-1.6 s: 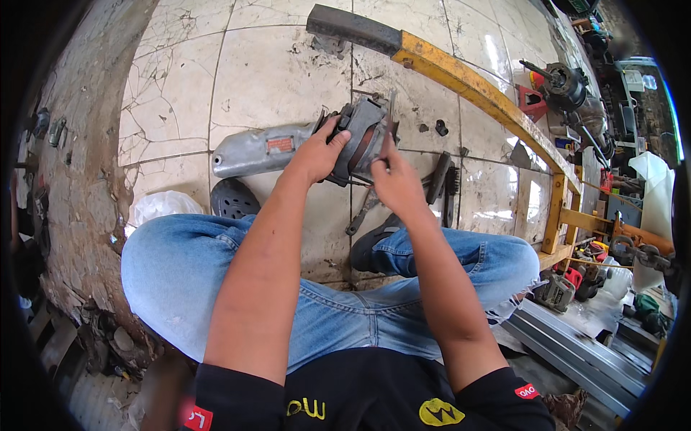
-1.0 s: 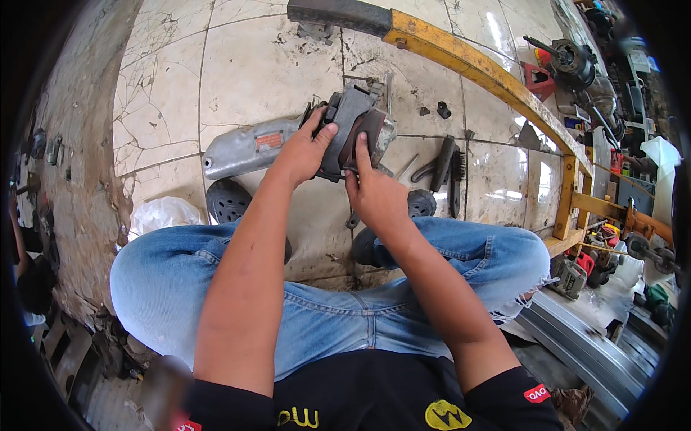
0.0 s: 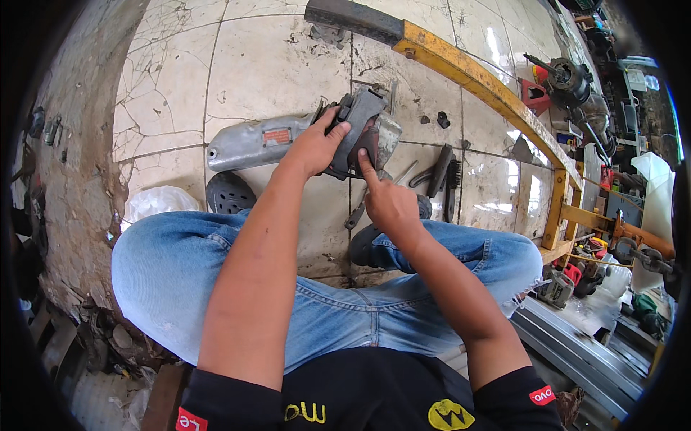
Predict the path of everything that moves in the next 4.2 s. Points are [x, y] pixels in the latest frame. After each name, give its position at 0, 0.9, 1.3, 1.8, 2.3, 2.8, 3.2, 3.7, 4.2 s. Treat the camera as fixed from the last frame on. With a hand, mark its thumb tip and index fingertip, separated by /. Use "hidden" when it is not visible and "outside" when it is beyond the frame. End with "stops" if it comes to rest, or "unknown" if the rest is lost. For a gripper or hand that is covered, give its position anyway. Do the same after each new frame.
folded reddish-brown sandpaper: [368, 148] [379, 145] [376, 136] [372, 122] [377, 136] [389, 139] [411, 139] [399, 148] [403, 141]
right hand: [375, 193]/[367, 149] [367, 197]/[374, 150] [366, 193]/[374, 143] [362, 179]/[374, 129] [361, 187]/[379, 137] [395, 164]/[395, 151] [393, 146]/[389, 149] [393, 153]/[399, 143] [403, 141]/[403, 141]

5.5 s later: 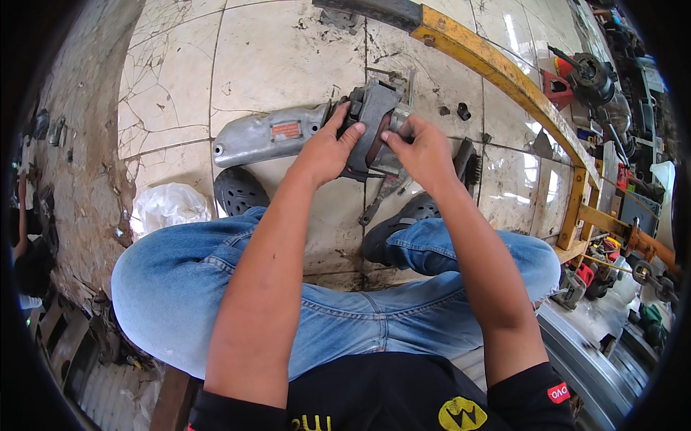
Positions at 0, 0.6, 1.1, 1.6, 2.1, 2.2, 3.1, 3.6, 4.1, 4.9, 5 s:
folded reddish-brown sandpaper: [401, 135] [392, 144] [395, 145] [397, 159] [382, 146] [381, 150] [387, 133] [387, 131] [391, 122] [378, 147] [379, 144]
right hand: [388, 131]/[405, 136] [384, 142]/[403, 141] [386, 147]/[401, 143] [394, 163]/[405, 157] [386, 153]/[396, 151] [385, 153]/[395, 150] [382, 154]/[391, 131] [380, 169]/[390, 130] [378, 158]/[396, 119] [369, 185]/[382, 142] [370, 178]/[384, 134]

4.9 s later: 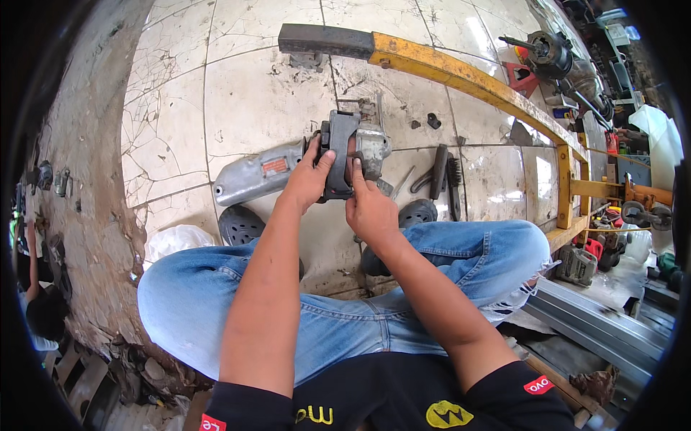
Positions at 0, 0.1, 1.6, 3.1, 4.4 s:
grey metal alternator: [350, 154] [349, 154] [345, 154] [352, 134] [355, 133]
folded reddish-brown sandpaper: [355, 165] [355, 162] [383, 159] [370, 125] [370, 135]
left hand: [333, 147]/[317, 137] [333, 151]/[318, 140] [332, 147]/[311, 139] [356, 170]/[322, 123] [358, 171]/[325, 126]
right hand: [354, 200]/[358, 160] [353, 193]/[358, 153] [375, 179]/[383, 154] [377, 164]/[372, 124] [372, 161]/[368, 125]

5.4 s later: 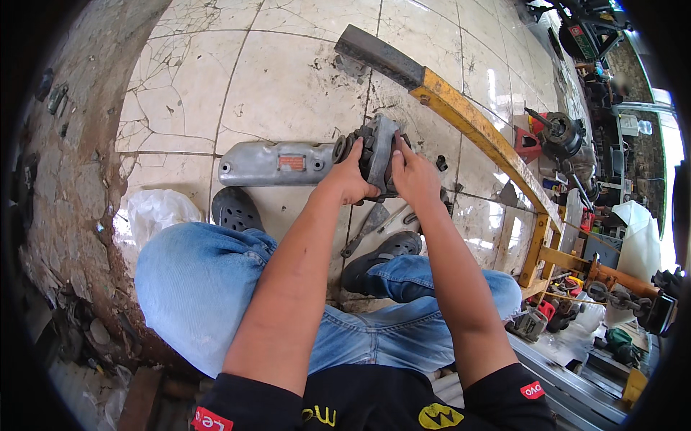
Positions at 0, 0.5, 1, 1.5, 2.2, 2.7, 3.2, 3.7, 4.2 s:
folded reddish-brown sandpaper: [401, 142] [400, 148] [396, 185] [400, 160] [408, 174] [399, 169] [400, 158] [396, 169] [400, 155]
left hand: [378, 194]/[354, 140] [375, 195]/[355, 140] [378, 190]/[352, 137] [382, 189]/[355, 137] [375, 187]/[357, 137] [368, 188]/[353, 135] [365, 186]/[348, 133] [369, 188]/[352, 135] [371, 188]/[356, 137]
right hand: [395, 159]/[399, 143] [398, 166]/[401, 147] [382, 199]/[390, 174] [391, 183]/[398, 160] [412, 196]/[391, 172] [399, 196]/[392, 162] [393, 192]/[393, 157] [389, 194]/[390, 168] [399, 179]/[400, 151]

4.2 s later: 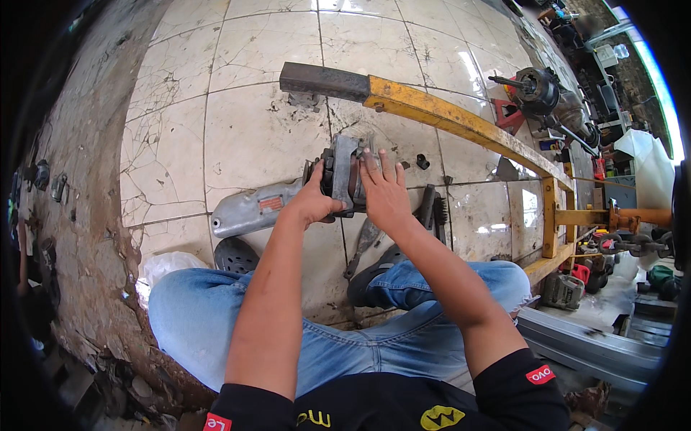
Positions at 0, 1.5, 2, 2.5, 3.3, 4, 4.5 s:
folded reddish-brown sandpaper: [365, 168] [367, 181] [366, 186] [367, 194] [366, 197] [360, 188] hidden
right hand: [372, 192]/[364, 165] [372, 212]/[365, 172] [369, 213]/[360, 179] [389, 208]/[356, 192] [392, 209]/[356, 195] [375, 220]/[356, 190] unknown

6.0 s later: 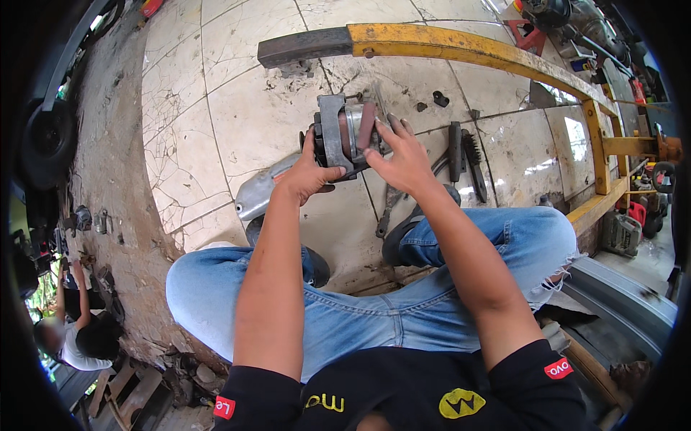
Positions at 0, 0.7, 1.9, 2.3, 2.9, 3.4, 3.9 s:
grey metal alternator: [345, 137] [343, 154] [352, 153] stops
folded reddish-brown sandpaper: [367, 125] [353, 133] [409, 162] [413, 146] [409, 147] [405, 149] [412, 118]
metal putty scraper: [389, 206] [389, 206] [392, 192] [404, 172] [381, 157] [375, 158] [388, 147]
left hand: [346, 172]/[311, 130] [345, 167]/[310, 141] [332, 148]/[306, 147] [334, 142]/[313, 143] [335, 137]/[315, 137] stops
right hand: [376, 156]/[381, 123] [364, 134]/[356, 121] [392, 201]/[403, 190] [401, 176]/[421, 165] [393, 165]/[399, 154] [385, 161]/[393, 159] [386, 158]/[395, 159]

